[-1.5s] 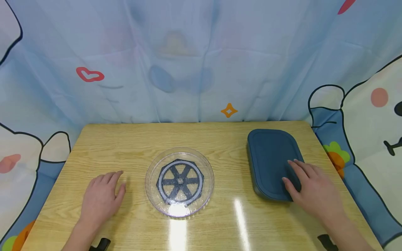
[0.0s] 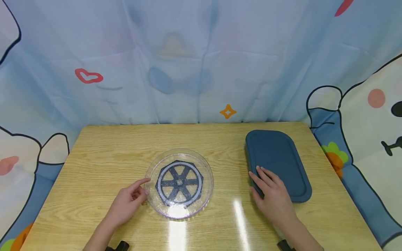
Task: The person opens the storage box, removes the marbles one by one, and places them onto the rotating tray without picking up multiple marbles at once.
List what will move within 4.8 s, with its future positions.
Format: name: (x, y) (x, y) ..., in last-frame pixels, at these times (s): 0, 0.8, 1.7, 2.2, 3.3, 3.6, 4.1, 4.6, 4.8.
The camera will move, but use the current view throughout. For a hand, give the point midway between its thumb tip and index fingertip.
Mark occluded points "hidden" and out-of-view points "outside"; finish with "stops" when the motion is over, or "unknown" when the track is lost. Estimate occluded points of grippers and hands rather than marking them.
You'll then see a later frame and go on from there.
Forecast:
dark blue storage box: (270, 171) (251, 171) (246, 171) stops
dark blue box lid: (277, 166) (255, 166) (249, 166) (250, 165) (261, 152) (272, 149) (294, 155) (302, 162) (304, 165)
right hand: (260, 180) (243, 185) (237, 185) (240, 182) (278, 163) (293, 157) (332, 150) (348, 161) (352, 166)

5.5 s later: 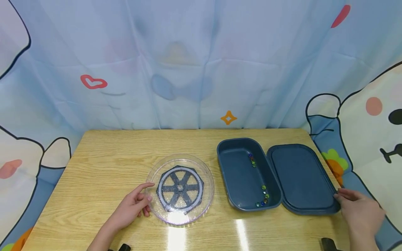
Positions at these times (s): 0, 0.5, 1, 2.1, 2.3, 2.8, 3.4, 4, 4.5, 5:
red glass marble: (251, 156) (251, 156) (251, 156) hidden hidden hidden hidden hidden hidden (230, 160)
right hand: (348, 192) (342, 189) (311, 171) (261, 150) (258, 150) (254, 152) (246, 160) (238, 162) (240, 158) (240, 158)

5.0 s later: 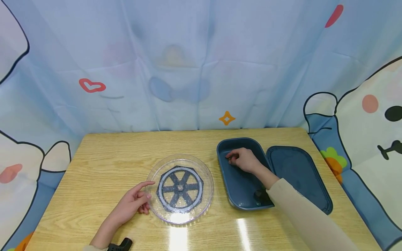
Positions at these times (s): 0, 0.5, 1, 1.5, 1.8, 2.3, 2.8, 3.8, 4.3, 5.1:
red glass marble: (229, 160) (230, 155) (231, 152) (222, 155) (211, 165) (189, 182) (187, 185) (161, 205) stops
right hand: (239, 158) (239, 155) (240, 152) (231, 156) (221, 165) (200, 181) (198, 184) (246, 144) (247, 150) (242, 159)

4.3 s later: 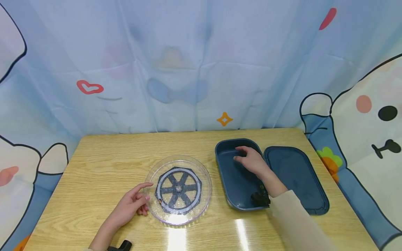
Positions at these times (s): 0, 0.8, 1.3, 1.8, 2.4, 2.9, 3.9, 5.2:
yellow-green glass marble: hidden hidden (223, 163) (222, 162) (220, 153) (199, 168) (199, 173) (202, 173)
right hand: (245, 151) (240, 159) (233, 162) (233, 161) (230, 154) (211, 168) (211, 171) (213, 171)

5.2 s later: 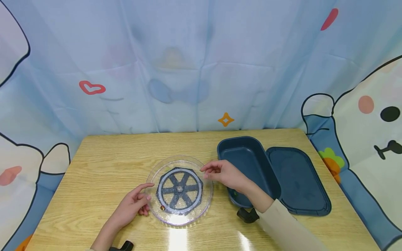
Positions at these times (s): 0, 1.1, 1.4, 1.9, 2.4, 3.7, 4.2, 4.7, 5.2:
yellow-green glass marble: (203, 173) (198, 181) stops
green glass marble: hidden hidden hidden hidden (232, 160) (232, 151) (221, 156) (204, 168) (192, 185)
right hand: (214, 172) (224, 160) (237, 149) (244, 150) (241, 158) (241, 151) (230, 156) (214, 168) (203, 184)

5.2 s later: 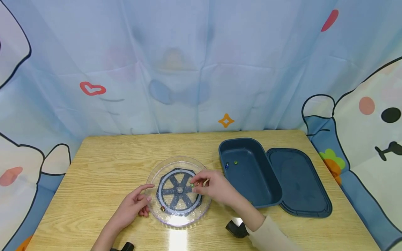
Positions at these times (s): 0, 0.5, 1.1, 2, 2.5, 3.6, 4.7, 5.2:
green glass marble: (192, 185) (177, 221) stops
pale glass marble: hidden hidden hidden hidden (229, 165) (228, 159) (211, 167) (194, 185)
right hand: (203, 185) (202, 187) (219, 166) (235, 154) (237, 162) (239, 159) (221, 166) (204, 184)

